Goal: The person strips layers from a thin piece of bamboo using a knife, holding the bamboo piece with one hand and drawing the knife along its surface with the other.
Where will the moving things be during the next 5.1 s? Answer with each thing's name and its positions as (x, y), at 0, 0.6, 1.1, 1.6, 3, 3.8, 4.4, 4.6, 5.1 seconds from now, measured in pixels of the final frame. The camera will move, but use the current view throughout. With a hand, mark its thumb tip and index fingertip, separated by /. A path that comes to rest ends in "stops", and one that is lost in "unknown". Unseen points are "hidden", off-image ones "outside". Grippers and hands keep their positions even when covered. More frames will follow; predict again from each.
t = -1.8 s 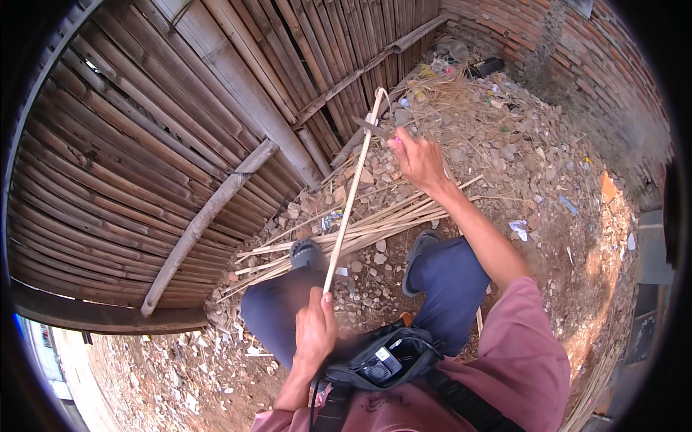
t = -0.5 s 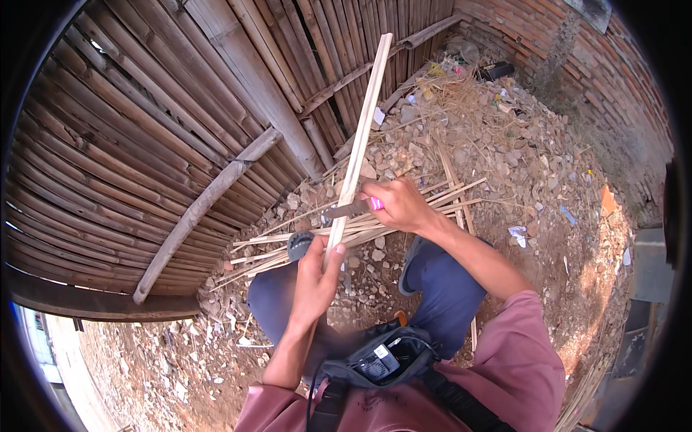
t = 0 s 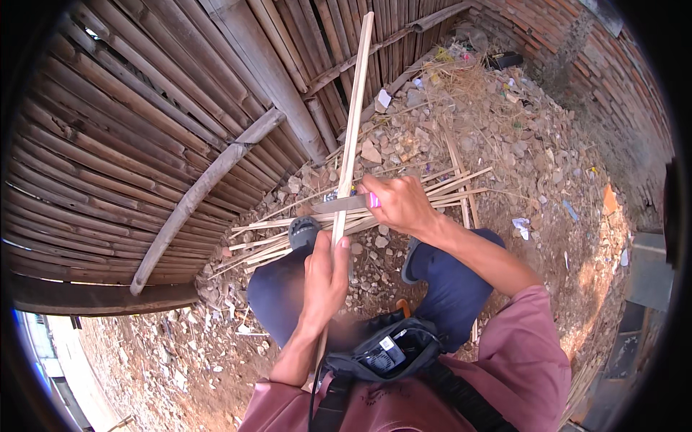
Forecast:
long pale bamboo strip: (344, 194) (348, 199) (348, 202) (350, 202) (357, 200) (362, 204) (356, 199) stops
knife with pink handle: (360, 201) (363, 200) (358, 203) (368, 195) (378, 181) (387, 173) (372, 202) (371, 204) (379, 189)
left hand: (342, 239)/(343, 248) (345, 244)/(345, 249) (342, 240)/(349, 257) (347, 244)/(344, 251) (353, 250)/(346, 254) stops
right hand: (366, 194)/(367, 192) (370, 189)/(368, 185) (366, 196)/(366, 194) (377, 188)/(377, 187) (383, 176)/(382, 176) (389, 171)/(389, 172) (375, 194)/(375, 192) (376, 196)/(372, 193) (380, 186)/(385, 183)

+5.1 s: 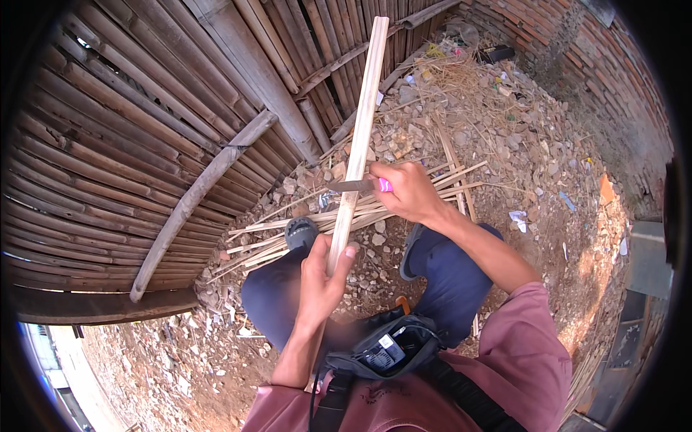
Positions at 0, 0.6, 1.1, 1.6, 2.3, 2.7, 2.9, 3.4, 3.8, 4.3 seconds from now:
knife with pink handle: (373, 186) (357, 200) (349, 209) (349, 205) (346, 218) (345, 207) (340, 223) (361, 163) (348, 209) (360, 172)
left hand: (351, 248)/(346, 252) (343, 247)/(346, 250) (337, 246)/(341, 255) (335, 242)/(342, 255) (330, 240)/(342, 260) (331, 240)/(344, 266) (330, 242)/(341, 269) (332, 242)/(340, 258) (338, 242)/(338, 252) (342, 243)/(339, 252)
right hand: (374, 183)/(378, 180) (364, 210)/(369, 191) (355, 220)/(357, 207) (354, 214)/(361, 208) (354, 224)/(365, 218) (353, 218)/(361, 213) (348, 227)/(358, 221) (364, 178)/(375, 176) (356, 215)/(366, 209) (370, 168)/(371, 173)

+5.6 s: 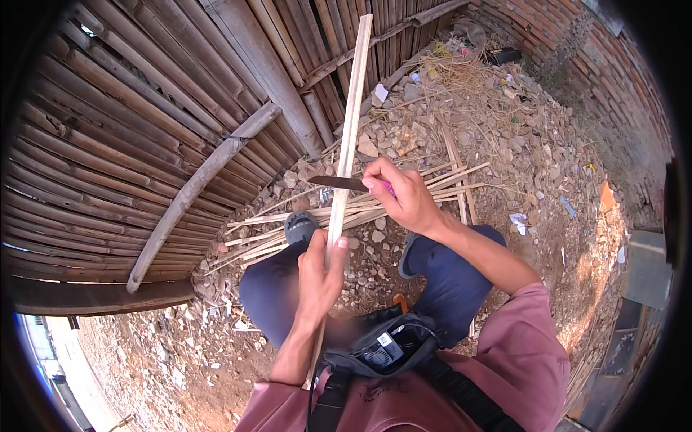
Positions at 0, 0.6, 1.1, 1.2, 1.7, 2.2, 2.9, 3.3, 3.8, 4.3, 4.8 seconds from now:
knife with pink handle: (360, 185) (356, 192) (351, 197) (354, 191) (340, 215) (348, 210) (348, 208) (349, 207) (360, 185) (347, 215) (352, 204)
right hand: (366, 182)/(368, 179) (363, 191)/(365, 183) (364, 199)/(357, 190) (365, 197)/(357, 187) (357, 215)/(348, 205) (356, 214)/(361, 203) (354, 219)/(364, 212) (353, 217)/(363, 211) (362, 194)/(373, 191) (356, 216)/(364, 211) (358, 213)/(367, 207)

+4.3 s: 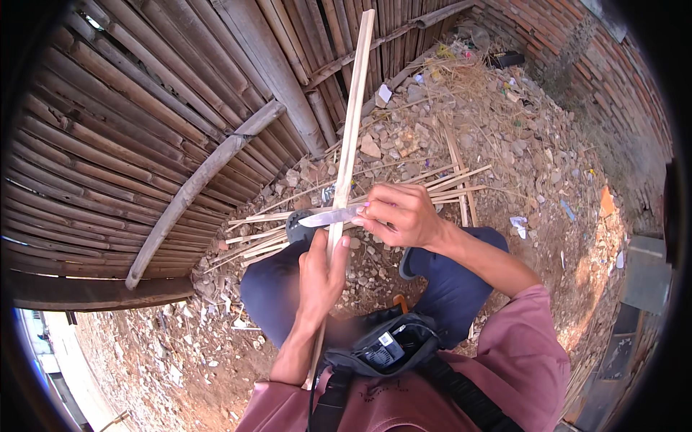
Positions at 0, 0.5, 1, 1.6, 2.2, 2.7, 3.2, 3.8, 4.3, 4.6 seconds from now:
long pale bamboo strip: (343, 192) (343, 192) (346, 192) (346, 195) (355, 202) (348, 202) (353, 190) (360, 199) (351, 195) (345, 195)
knife with pink handle: (353, 214) (357, 203) (360, 197) (357, 199) (385, 160) (375, 168) (373, 190) (368, 215) (355, 211) (349, 209)
left hand: (343, 237)/(339, 248) (348, 238)/(338, 242) (350, 239)/(340, 246) (341, 238)/(343, 251) (347, 244)/(347, 256) (342, 241)/(342, 258) (356, 244)/(349, 247) (358, 248)/(360, 243) (354, 233)/(353, 243) (348, 233)/(348, 243)
right hand: (361, 216)/(370, 211) (363, 212)/(373, 207) (366, 199)/(378, 196) (362, 207)/(374, 202) (385, 165)/(397, 167) (378, 173)/(390, 173) (379, 190)/(379, 177) (373, 207)/(367, 201) (365, 204)/(363, 200) (361, 201)/(360, 200)

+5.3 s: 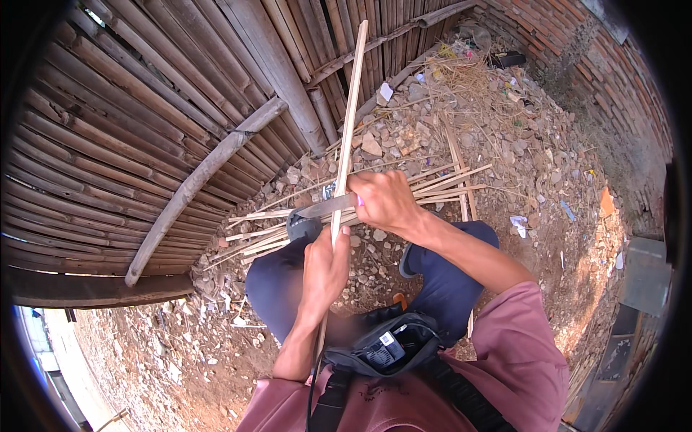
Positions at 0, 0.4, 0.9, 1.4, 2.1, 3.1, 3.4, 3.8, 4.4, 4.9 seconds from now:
long pale bamboo strip: (339, 194) (338, 195) (347, 195) (348, 194) (350, 197) (353, 200) (353, 196) (354, 199) (367, 207) (360, 203)
knife with pink handle: (347, 201) (346, 198) (389, 158) (358, 200) (378, 151) (378, 154) (372, 174) (372, 176) (412, 114) (406, 124)
left hand: (343, 228)/(344, 240) (341, 226)/(343, 240) (347, 234)/(348, 246) (348, 232)/(346, 239) (350, 237)/(342, 248) (350, 238)/(349, 253) (351, 240)/(350, 247) (351, 240)/(348, 248) (361, 246)/(354, 254) (354, 241)/(354, 251)
right hand: (359, 195)/(356, 190) (360, 188)/(356, 184) (396, 156)/(391, 158) (372, 191)/(369, 191) (388, 155)/(385, 158) (388, 158)/(385, 161) (383, 171)/(378, 174) (386, 164)/(380, 167) (419, 122)/(413, 127) (389, 140)/(366, 132)

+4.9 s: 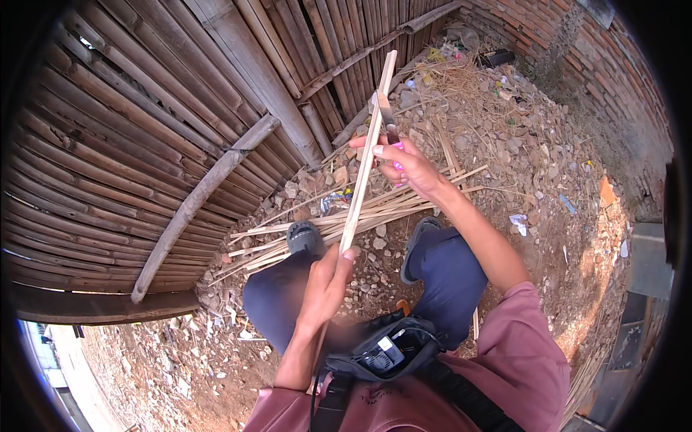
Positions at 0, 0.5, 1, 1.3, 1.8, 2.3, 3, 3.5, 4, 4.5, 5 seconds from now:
long pale bamboo strip: (354, 214) (354, 208) (344, 209) (342, 209) (337, 210) (337, 211) (336, 212) (340, 215) (351, 222) (352, 222) (346, 214)
knife with pink handle: (393, 134) (385, 142) (358, 183) (351, 195) (355, 194) (355, 184) (352, 184) (354, 193) (385, 135) (371, 177) (373, 159)
left hand: (349, 251)/(350, 261) (359, 224)/(353, 211) (351, 215)/(350, 221) (350, 219)/(346, 218) (343, 222)/(337, 224) (338, 222)/(334, 224) (340, 225)/(333, 226) (344, 227)/(338, 232) (355, 234)/(344, 237) (357, 229)/(351, 234) (340, 221)/(352, 238)
right hand: (376, 151)/(355, 145) (361, 166)/(346, 162) (362, 192)/(368, 180) (359, 204)/(367, 198) (357, 200)/(370, 194) (355, 197)/(368, 192) (354, 193)/(367, 189) (359, 188)/(372, 186) (385, 144)/(397, 145) (372, 182)/(385, 178) (373, 172)/(381, 160)

